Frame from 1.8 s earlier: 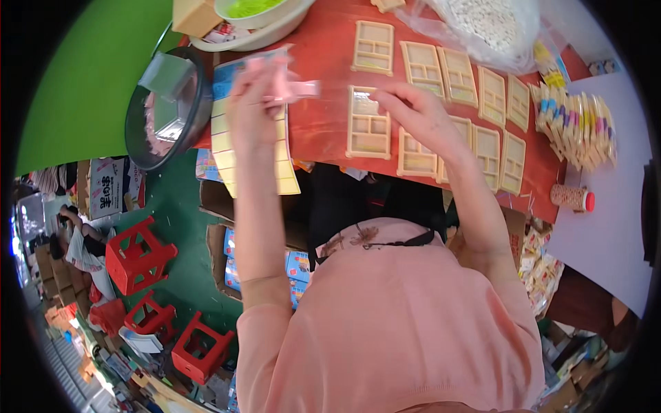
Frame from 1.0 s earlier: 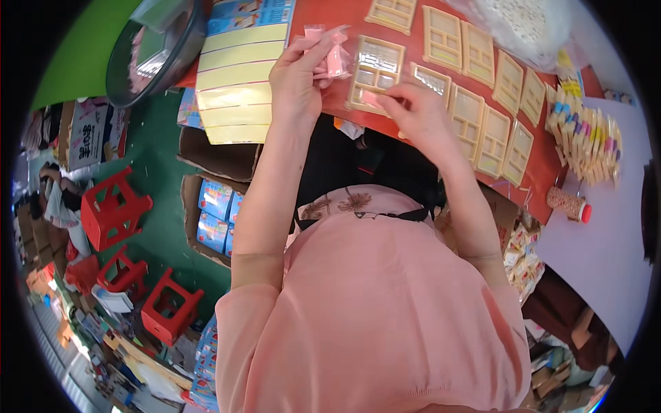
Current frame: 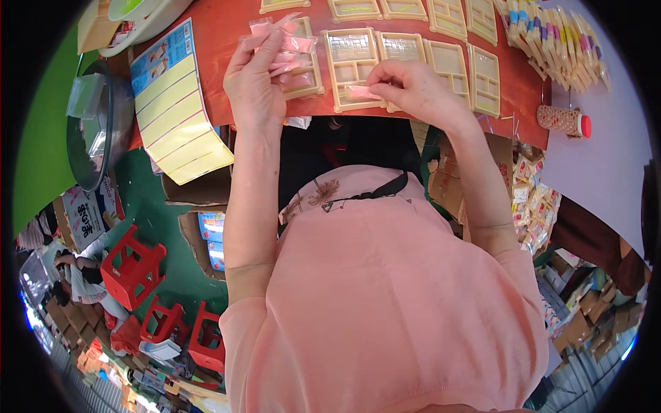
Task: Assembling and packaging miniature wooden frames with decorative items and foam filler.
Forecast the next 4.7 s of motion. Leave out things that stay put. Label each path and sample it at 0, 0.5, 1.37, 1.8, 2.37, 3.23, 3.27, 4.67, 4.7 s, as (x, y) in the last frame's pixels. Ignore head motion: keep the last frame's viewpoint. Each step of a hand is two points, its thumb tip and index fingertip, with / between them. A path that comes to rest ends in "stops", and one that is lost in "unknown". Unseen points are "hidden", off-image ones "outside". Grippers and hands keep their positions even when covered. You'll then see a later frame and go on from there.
bunch of pink packets: (286, 50) (359, 72) (370, 66) (400, 96) (425, 93) (449, 88) (448, 88) (404, 58) (403, 59)
left hand: (277, 35)/(272, 32) (357, 48)/(352, 43) (380, 53)/(375, 47) (412, 76)/(407, 69) (439, 82)/(431, 77) (451, 74)/(447, 68) (452, 74)/(449, 67) (403, 38)/(398, 37) (402, 38)/(398, 37)
right hand: (370, 90)/(373, 89) (387, 47)/(378, 30) (406, 94)/(396, 83) (420, 63)/(415, 48) (463, 92)/(466, 82) (491, 87)/(487, 81) (480, 86)/(474, 80) (447, 29)/(451, 27) (447, 29)/(451, 27)

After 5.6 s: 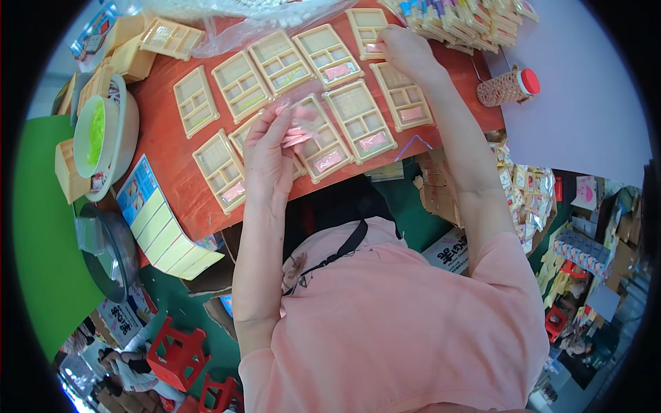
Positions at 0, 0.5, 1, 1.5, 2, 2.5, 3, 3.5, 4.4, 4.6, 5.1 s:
bunch of pink packets: (295, 126) (268, 137) (276, 146) (265, 149) (259, 147) (214, 147) (212, 151) (183, 192) hidden hidden hidden
small pink packet: (326, 113) (310, 122) (306, 117) (289, 70) (284, 78) stops
small pink packet: hidden hidden hidden hidden (250, 126) (251, 103) hidden hidden (238, 113) stops
small pink packet: hidden hidden hidden hidden hidden hidden (205, 130) (204, 125) (203, 116) stops
left hand: (285, 111)/(285, 106) (255, 115)/(255, 115) (267, 127)/(267, 125) (250, 131)/(252, 128) (250, 131)/(236, 119) (200, 147)/(199, 137) (201, 150)/(196, 147) (175, 189)/(171, 187) (110, 253)/(106, 255) (198, 215)/(193, 212) (110, 285)/(108, 284)
right hand: (378, 43)/(385, 40) (306, 112)/(312, 104) (312, 119)/(320, 113) (297, 75)/(303, 68) (252, 121)/(253, 114) (254, 85)/(263, 71) (207, 119)/(215, 110) (206, 105)/(205, 94) (203, 201)/(205, 193) (205, 201)/(205, 195) (154, 164)/(151, 157)

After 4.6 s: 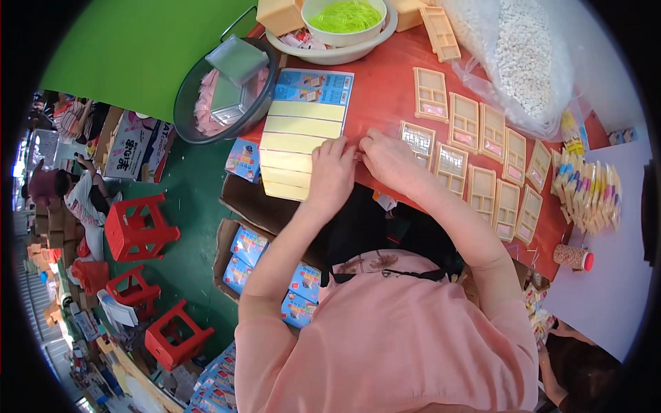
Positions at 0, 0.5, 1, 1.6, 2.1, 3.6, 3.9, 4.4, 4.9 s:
white bowl of green plastic pieces: (344, 17) (344, 17) (341, 7) outside outside (334, 16) stops
strawberry sachet: hidden hidden hidden hidden hidden (423, 123) (410, 171) stops
left hand: (354, 158)/(354, 151) (192, 115)/(189, 113) (328, 62)/(326, 56) (329, 48)/(322, 45) (349, 42)/(335, 26) (374, 119)/(372, 107) (378, 119)/(373, 108) (389, 126)/(387, 115) (379, 120)/(375, 111)
right hand: (369, 155)/(371, 151) (385, 94)/(386, 87) (353, 36)/(355, 33) outside outside (426, 124)/(423, 123) (413, 169)/(412, 164) (398, 122)/(398, 116) (462, 185)/(455, 184)

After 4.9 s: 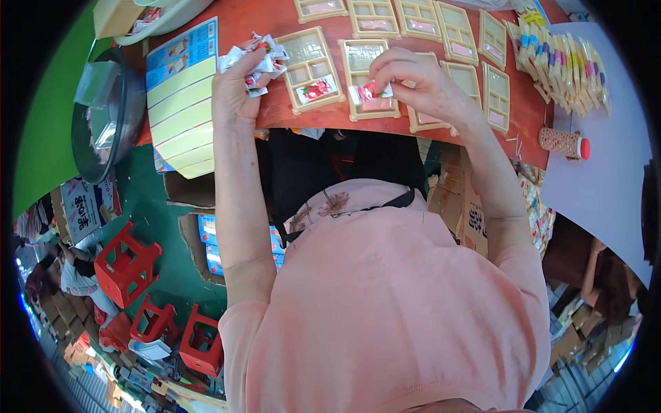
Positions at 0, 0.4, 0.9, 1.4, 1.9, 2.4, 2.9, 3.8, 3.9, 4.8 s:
bunch of strawberry sachets: (254, 62) (253, 64) (322, 54) (317, 47) (376, 60) (400, 68) (394, 70) (425, 79) (426, 79) (413, 55)
strawberry sachet: (370, 92) (369, 105) stops
strawberry sachet: hidden hidden hidden (433, 100) (431, 114) (439, 116) stops
strawberry sachet: hidden hidden hidden hidden hidden (445, 79) (471, 123) stops
left hand: (259, 50)/(253, 43) (257, 51)/(253, 43) (329, 44)/(330, 31) (323, 34)/(324, 22) (389, 48)/(387, 36) (418, 61)/(413, 50) (408, 62)/(404, 52) (448, 80)/(441, 72) (446, 75)/(441, 67) (433, 45)/(427, 40)
right hand: (393, 83)/(381, 86) (402, 98)/(384, 97) (368, 37)/(353, 25) (448, 100)/(443, 89) (444, 132)/(434, 113) (448, 91)/(445, 88) (481, 135)/(478, 128) (524, 115)/(522, 107) (520, 124)/(519, 116) (471, 80)/(470, 83)

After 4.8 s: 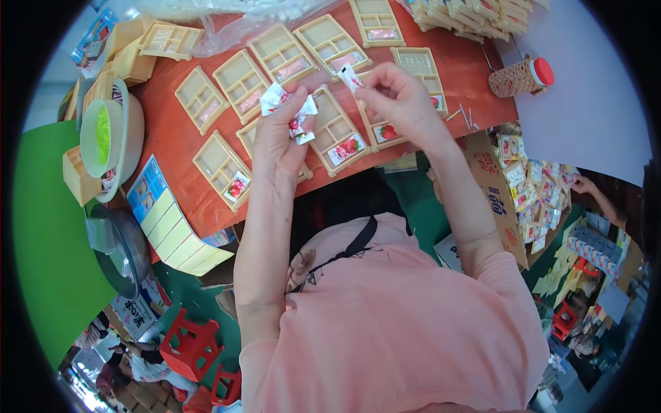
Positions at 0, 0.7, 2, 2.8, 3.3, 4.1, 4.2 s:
bunch of strawberry sachets: (289, 110) (287, 125) (293, 125) (293, 138) (264, 144) (251, 152) (253, 153)
strawberry sachet: (351, 80) (347, 57) stops
strawberry sachet: hidden hidden hidden (296, 105) (294, 69) hidden hidden
left hand: (299, 88)/(296, 84) (297, 107)/(295, 96) (306, 102)/(305, 93) (302, 114)/(306, 112) (249, 111)/(263, 106) (234, 121)/(246, 113) (236, 121)/(248, 114)
right hand: (358, 91)/(362, 93) (370, 62)/(354, 53) (404, 36)/(393, 28) (306, 99)/(307, 94) (303, 63)/(294, 60) (261, 113)/(257, 108) (263, 106)/(260, 102)

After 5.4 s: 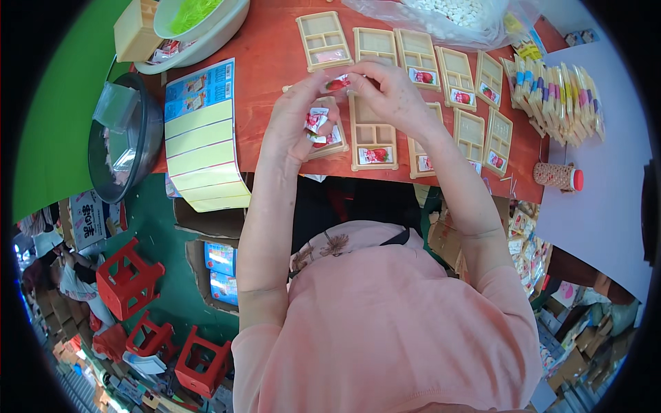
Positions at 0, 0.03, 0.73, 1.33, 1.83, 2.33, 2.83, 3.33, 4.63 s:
bunch of strawberry sachets: (320, 124) (320, 125) (307, 107) hidden hidden hidden hidden hidden hidden
strawberry sachet: (338, 83) (341, 81) (322, 58) stops
handful of white foam pellets: hidden hidden hidden hidden hidden hidden hidden (432, 13) (318, 28)
left hand: (309, 69)/(329, 82) (316, 75)/(330, 88) (294, 71)/(299, 74) (109, 47)/(135, 42) (155, 48)/(169, 45) (327, 26)/(324, 22) (318, 46)/(315, 43) (305, 52)/(302, 46) (301, 57)/(305, 52)
right hand: (352, 80)/(345, 72) (351, 79)/(345, 70) (331, 57)/(336, 52) (366, 132)/(363, 125) (426, 113)/(423, 104) (435, 1)/outside (427, 11)/(427, 3) (426, 16)/(426, 8) (340, 17)/(330, 6)

